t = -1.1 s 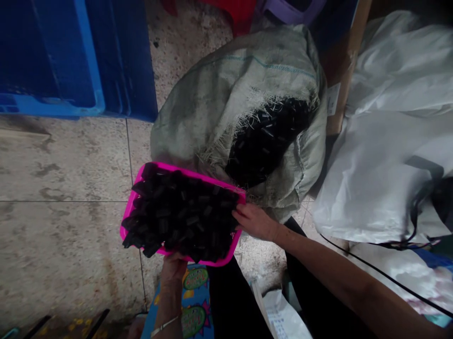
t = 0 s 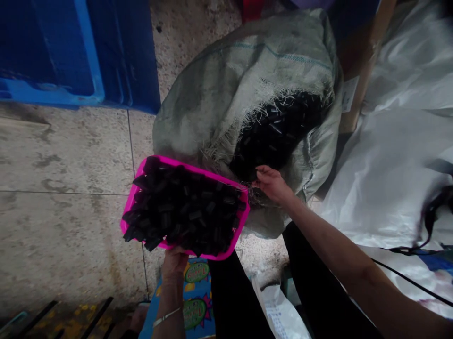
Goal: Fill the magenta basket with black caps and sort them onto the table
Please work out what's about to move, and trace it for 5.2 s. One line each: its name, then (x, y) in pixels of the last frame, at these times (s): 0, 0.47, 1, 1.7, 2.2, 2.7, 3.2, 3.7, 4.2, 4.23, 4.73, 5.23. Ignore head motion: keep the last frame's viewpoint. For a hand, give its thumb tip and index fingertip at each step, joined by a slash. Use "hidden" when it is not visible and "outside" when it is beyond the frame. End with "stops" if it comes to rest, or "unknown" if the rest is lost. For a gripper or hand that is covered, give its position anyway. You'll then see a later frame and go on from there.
right hand: (254, 173)/(253, 175) (227, 223)/(223, 218) (245, 164)/(248, 164) (236, 190)/(230, 191) (249, 177)/(250, 173) (255, 172)/(256, 172) (244, 173)/(244, 169) (252, 168)/(255, 164) (236, 185)/(237, 180) (236, 185)/(237, 180) (250, 172)/(246, 168) (230, 217)/(220, 204)

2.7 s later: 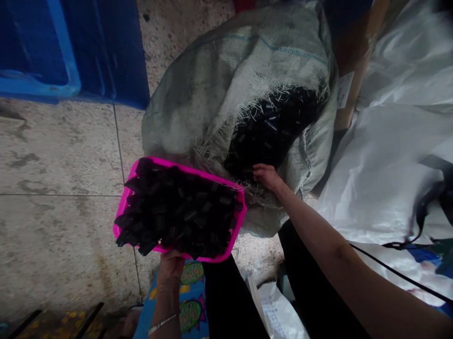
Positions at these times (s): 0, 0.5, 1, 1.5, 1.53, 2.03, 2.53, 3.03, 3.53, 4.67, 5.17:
right hand: (250, 171)/(250, 171) (238, 172)/(239, 167) (247, 167)/(250, 163) (230, 185)/(232, 180) (230, 185)/(232, 180) (244, 170)/(241, 166) (223, 218)/(213, 204) (237, 175)/(237, 173) (235, 182)/(237, 178) unknown

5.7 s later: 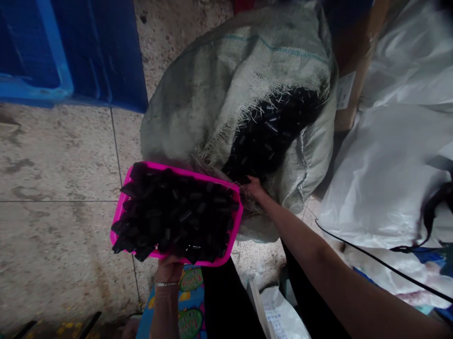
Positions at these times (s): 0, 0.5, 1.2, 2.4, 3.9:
magenta basket of black caps: (181, 212) (183, 211) (181, 208) (180, 210) (195, 209)
right hand: (237, 179)/(237, 179) (247, 183)/(248, 175) (259, 160)/(254, 155) (246, 166)/(247, 163) (249, 144)/(249, 141)

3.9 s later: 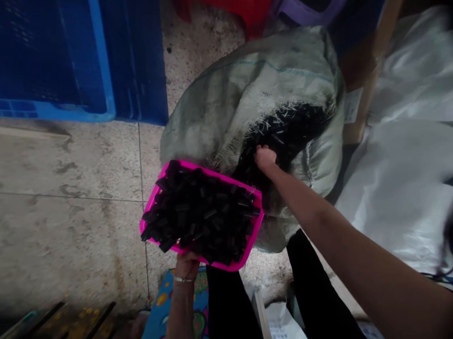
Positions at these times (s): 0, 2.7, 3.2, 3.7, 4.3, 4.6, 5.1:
magenta basket of black caps: (202, 214) (197, 207) (194, 204) (197, 204) (201, 205) (210, 204) (205, 199)
handful of black caps: hidden hidden hidden hidden (302, 119) (296, 137) (233, 202)
left hand: (197, 255)/(193, 239) (196, 247)/(188, 232) (196, 244)/(187, 228) unknown
right hand: (255, 155)/(255, 152) (275, 142)/(277, 139) (271, 126)/(267, 119) (272, 154)/(268, 145) (289, 132)/(293, 128) (282, 144)/(288, 138) (223, 225)/(215, 210)

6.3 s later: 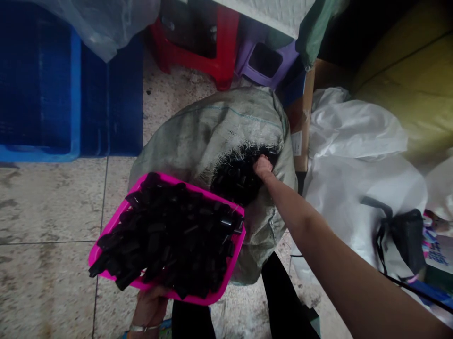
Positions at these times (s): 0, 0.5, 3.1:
magenta basket of black caps: (170, 238) (167, 239) outside
left hand: (168, 285)/(162, 266) (166, 288)/(159, 269) outside

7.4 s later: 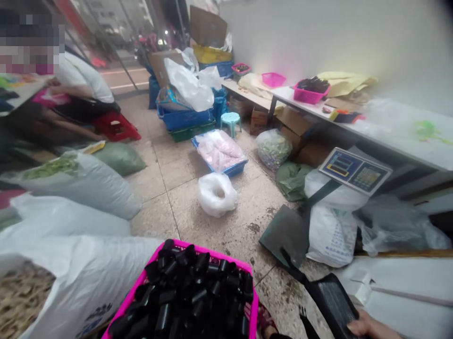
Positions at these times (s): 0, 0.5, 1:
black pouch with strap: (334, 307) (309, 244) (292, 203)

